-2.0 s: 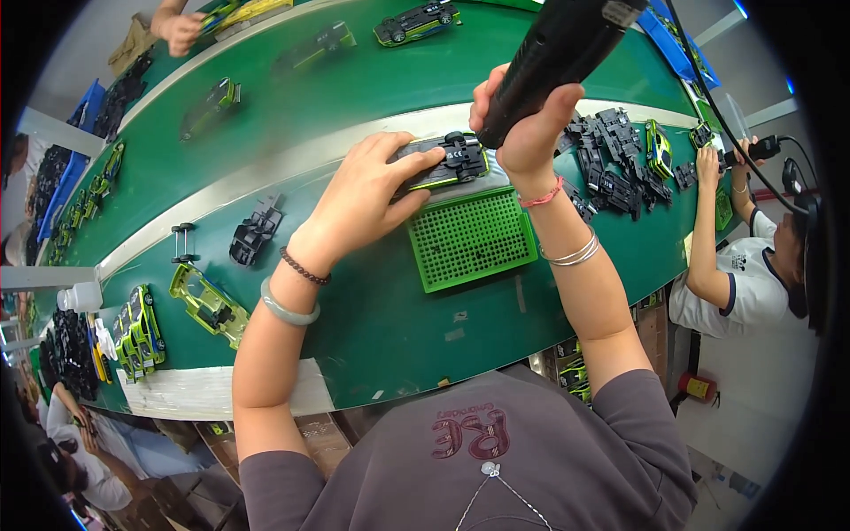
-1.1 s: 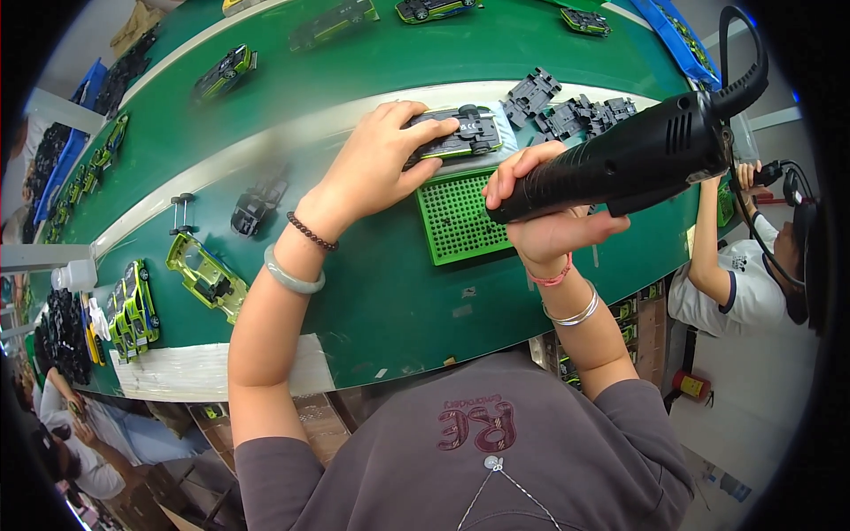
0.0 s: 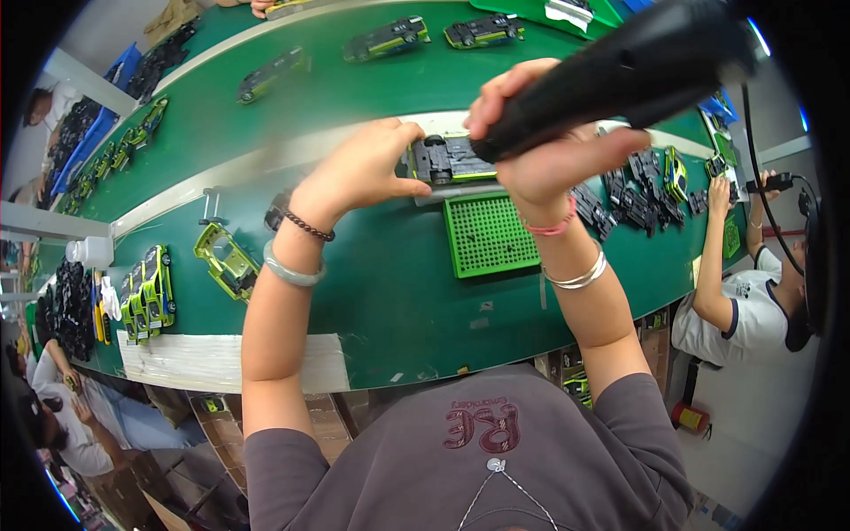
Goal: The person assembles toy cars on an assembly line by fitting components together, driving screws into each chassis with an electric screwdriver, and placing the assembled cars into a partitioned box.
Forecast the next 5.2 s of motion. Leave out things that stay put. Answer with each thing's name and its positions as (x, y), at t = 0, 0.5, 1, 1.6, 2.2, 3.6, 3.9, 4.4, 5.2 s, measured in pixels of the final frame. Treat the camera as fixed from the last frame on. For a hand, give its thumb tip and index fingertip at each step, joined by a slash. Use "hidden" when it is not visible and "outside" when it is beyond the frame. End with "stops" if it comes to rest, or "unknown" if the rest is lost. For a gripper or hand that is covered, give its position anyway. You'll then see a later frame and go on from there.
black electric screwdriver: (611, 77) (509, 43) (460, 48) (547, 48) (663, 227) (663, 200) (665, 206) (661, 232) (658, 230)
lime green and black toy car: (458, 158) (444, 164) (459, 164) (458, 154) (359, 88) (211, 419) (229, 415) hidden hidden
lime green and black toy car: (388, 38) (388, 38) (388, 38) (388, 38) (388, 38) (388, 38) (388, 38) (388, 38) (479, 115)
left hand: (422, 187)/(418, 138) (425, 190)/(431, 137) (427, 190)/(419, 149) (423, 182)/(419, 129) (390, 98)/(384, 73) (202, 425)/(198, 428) (209, 435)/(213, 439) (233, 131)/(224, 108) (455, 138)/(470, 99)
right hand: (661, 159)/(499, 85) (551, 100)/(433, 91) (487, 88)/(408, 102) (592, 96)/(463, 83) (673, 268)/(613, 220) (676, 231)/(620, 183) (677, 233)/(623, 189) (671, 273)/(612, 223) (672, 277)/(606, 223)

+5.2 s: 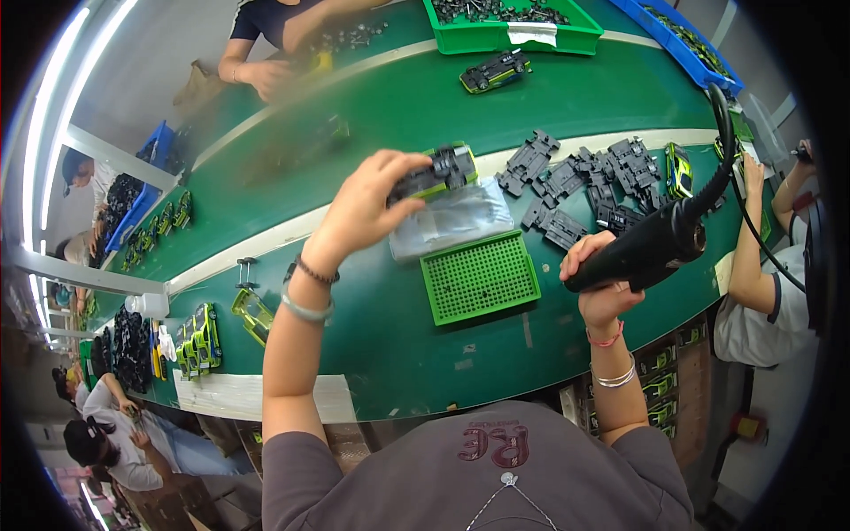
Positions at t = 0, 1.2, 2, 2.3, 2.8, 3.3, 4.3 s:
black electric screwdriver: (637, 250) (543, 231) (561, 116) (553, 113) (580, 153) (586, 159) (504, 103)
lime green and black toy car: (432, 175) hidden (447, 213) (444, 212) (435, 215) (435, 215) hidden
right hand: (653, 301)/(583, 253) (556, 298)/(469, 250) (597, 174)/(499, 138) (584, 167)/(493, 137) (649, 236)/(488, 166) (650, 254)/(484, 168) (524, 125)/(468, 154)

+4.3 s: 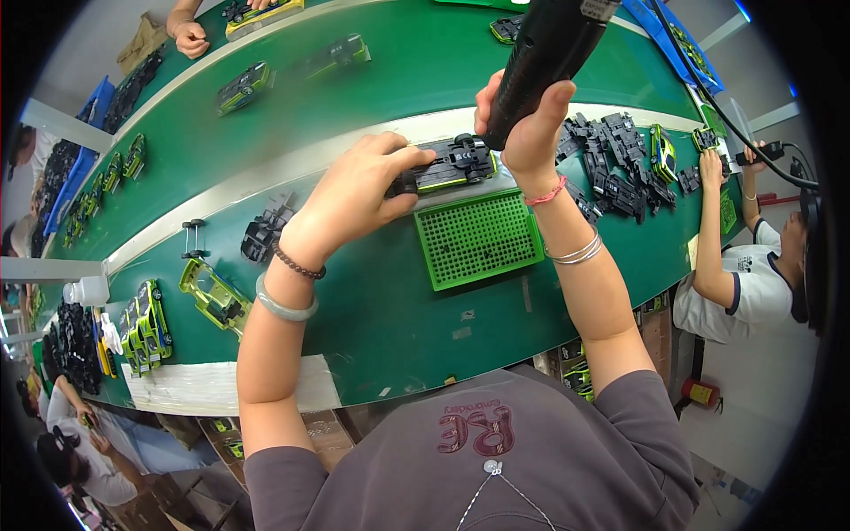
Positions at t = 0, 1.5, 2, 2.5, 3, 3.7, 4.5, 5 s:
black electric screwdriver: (547, 56) (531, 134) (509, 128) (464, 46) (428, 55) (395, 60) (583, 47) (651, 216)
lime green and black toy car: hidden (436, 165) (425, 163) (416, 170) (422, 173) (426, 173) (431, 166) (245, 117)
right hand: (574, 82)/(487, 101) (555, 204)/(449, 166) (535, 198)/(439, 163) (508, 118)/(386, 100) (460, 110)/(372, 119) (434, 103)/(357, 114) (634, 127)/(470, 88) (659, 246)/(595, 210)

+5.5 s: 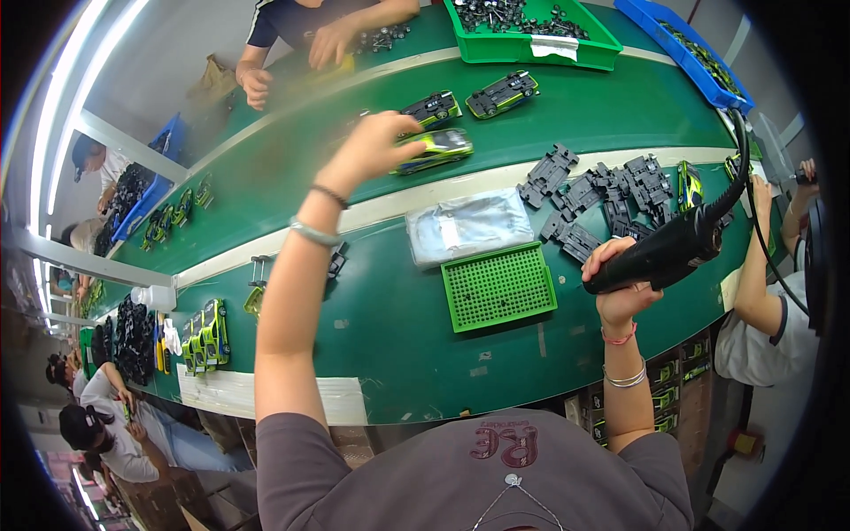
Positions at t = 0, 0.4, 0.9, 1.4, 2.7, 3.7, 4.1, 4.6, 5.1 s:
black electric screwdriver: (655, 255) (657, 256) (654, 229) (656, 218) (654, 250) (650, 255) (647, 253) (605, 226) (532, 204)
lime green and black toy car: (428, 150) (477, 139) (169, 369) (288, 479) hidden hidden hidden hidden hidden
lime green and black toy car: (426, 112) (426, 112) (426, 112) (426, 112) (426, 112) (470, 109) (463, 222) (469, 219) (464, 214)
left hand: (426, 150)/(420, 130) (470, 158)/(457, 132) (193, 389)/(175, 380) (278, 477)/(288, 484) (316, 461)/(311, 465) (458, 136)/(452, 110) (450, 246)/(462, 211) (459, 246)/(473, 212) (459, 246)/(474, 214)
right hand: (661, 281)/(606, 258) (668, 300)/(607, 258) (674, 263)/(614, 224) (677, 242)/(623, 210) (660, 299)/(605, 251) (657, 289)/(592, 264) (649, 274)/(591, 262) (647, 293)/(524, 243) (556, 265)/(468, 238)

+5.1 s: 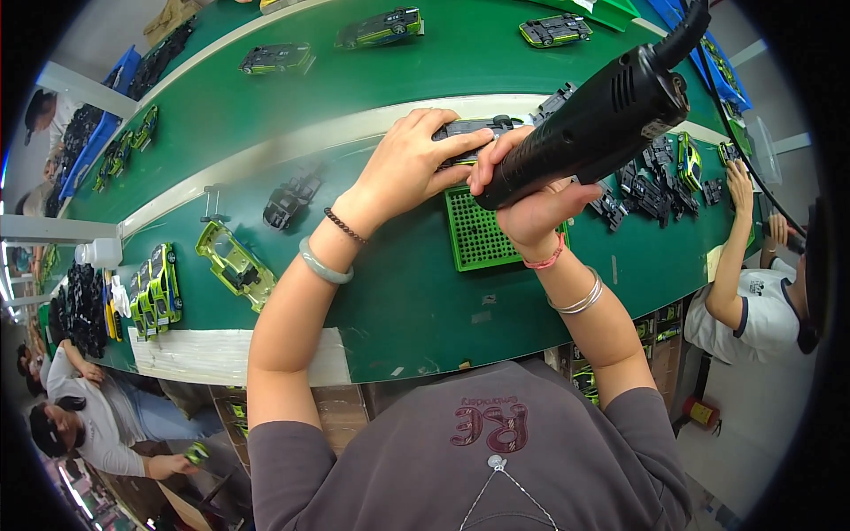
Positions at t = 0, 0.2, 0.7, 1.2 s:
black electric screwdriver: (584, 130) (581, 132) (569, 126) (679, 115)
right hand: (613, 202)/(492, 159) (606, 205)/(487, 161) (589, 201)/(479, 162) (707, 195)/(580, 103)

